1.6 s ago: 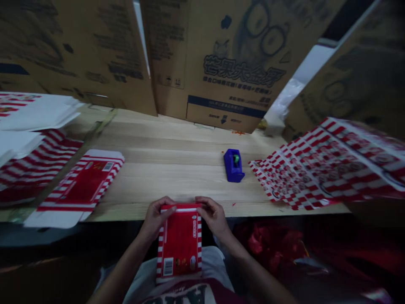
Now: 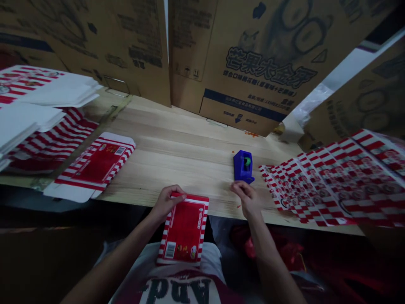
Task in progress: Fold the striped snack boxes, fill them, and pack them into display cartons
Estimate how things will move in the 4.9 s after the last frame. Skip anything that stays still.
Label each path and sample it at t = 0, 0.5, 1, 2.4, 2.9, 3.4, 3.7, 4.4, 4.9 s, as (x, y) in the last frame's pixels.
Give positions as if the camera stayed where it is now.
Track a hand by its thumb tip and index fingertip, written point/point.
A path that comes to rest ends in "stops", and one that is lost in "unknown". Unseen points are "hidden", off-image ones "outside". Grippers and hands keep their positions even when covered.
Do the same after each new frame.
red striped snack box: (185, 229) (185, 239) (188, 242) hidden (204, 157) (197, 163) stops
striped display carton with white lid: (22, 125) (22, 125) (22, 125) outside outside (41, 174) (99, 194) (180, 214) (163, 222)
left hand: (187, 196)/(184, 198) (193, 200)/(190, 202) (192, 207)/(192, 202) (9, 126)/outside (4, 128)/outside (132, 191)/(132, 193) (127, 177)/(116, 170) (135, 106)/(115, 114) (175, 123)/(156, 130)
right hand: (233, 186)/(233, 189) (194, 204)/(199, 199) (196, 205)/(196, 206) unknown

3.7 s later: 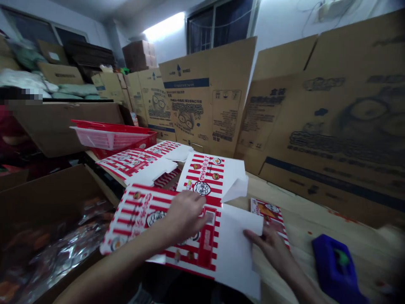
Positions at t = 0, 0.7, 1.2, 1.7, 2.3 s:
striped display carton with white lid: (187, 221) (271, 267) (245, 271) (253, 294) (250, 286)
left hand: (212, 216)/(205, 208) (240, 177)/(230, 179) (256, 188)/(246, 190) (270, 205)/(252, 205) (206, 258)/(196, 216)
right hand: (244, 229)/(241, 228) outside (213, 302)/(207, 301) (222, 279)/(221, 281) (223, 277)/(230, 261)

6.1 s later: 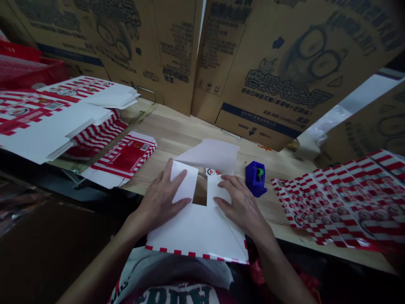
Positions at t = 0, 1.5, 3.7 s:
red striped snack box: (213, 172) (213, 172) (217, 163)
striped display carton with white lid: (201, 211) (202, 211) (174, 147)
left hand: (186, 197)/(185, 173) (180, 187)/(181, 167) (157, 159)/(153, 159)
right hand: (219, 198)/(217, 189) (202, 198)/(195, 170) (212, 166)/(224, 154)

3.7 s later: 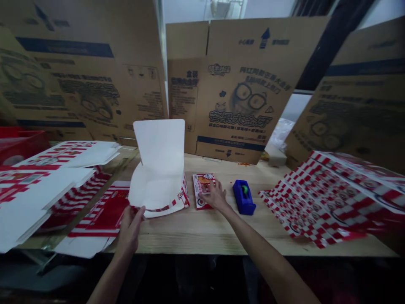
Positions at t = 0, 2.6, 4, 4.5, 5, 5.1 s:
red striped snack box: (205, 191) (226, 229) hidden hidden hidden hidden
stack of striped snack boxes: (358, 182) (387, 169) (221, 224) (216, 224) (217, 224) (211, 223)
right hand: (201, 195)/(209, 180) outside (252, 219)/(243, 211) (233, 257)/(229, 221) (241, 260)/(243, 202) (233, 259)/(223, 200)

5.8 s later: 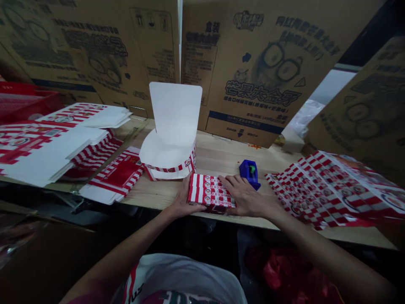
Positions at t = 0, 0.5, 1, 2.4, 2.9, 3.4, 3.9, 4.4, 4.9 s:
striped display carton with white lid: (170, 154) (170, 154) (165, 159) (187, 174) (186, 169) (187, 171) (189, 172) (187, 171) (190, 166)
stack of striped snack boxes: (212, 193) (212, 195) (169, 103) (184, 158) (175, 162) (179, 167) (184, 169) (183, 169) (188, 164)
left hand: (205, 209)/(193, 174) (205, 214)/(191, 177) (154, 173)/(128, 160) (148, 155)/(158, 154) (184, 187)/(169, 184) (184, 187)/(172, 182) unknown
right hand: (226, 210)/(218, 178) (228, 209)/(218, 180) (193, 134)/(204, 85) (190, 151)/(184, 138) (182, 165)/(179, 143) (181, 175)/(188, 154) (186, 153)/(184, 167) (181, 156)/(183, 168) (181, 147)/(186, 159)

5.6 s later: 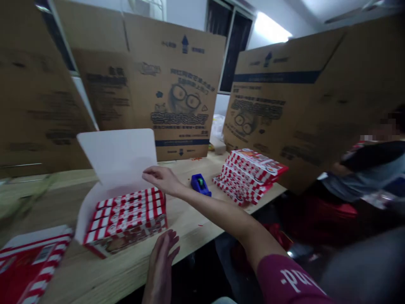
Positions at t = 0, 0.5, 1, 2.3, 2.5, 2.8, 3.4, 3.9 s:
stack of striped snack boxes: (256, 167) (259, 167) (262, 169) (211, 220) (209, 218) (210, 218) (203, 219) (210, 222)
left hand: (166, 233)/(171, 231) (236, 162)/(231, 161) (238, 158)/(236, 162) (201, 249)/(184, 214) (197, 240)/(180, 211) (197, 239)/(179, 211) (199, 242)/(180, 210) (199, 259)/(177, 220)
right hand: (143, 177)/(144, 178) (294, 170)/(282, 178) (284, 170)/(277, 179) (232, 242)/(220, 218) (228, 238)/(218, 212) (237, 233)/(226, 191) (223, 232)/(202, 199) (225, 224)/(207, 198)

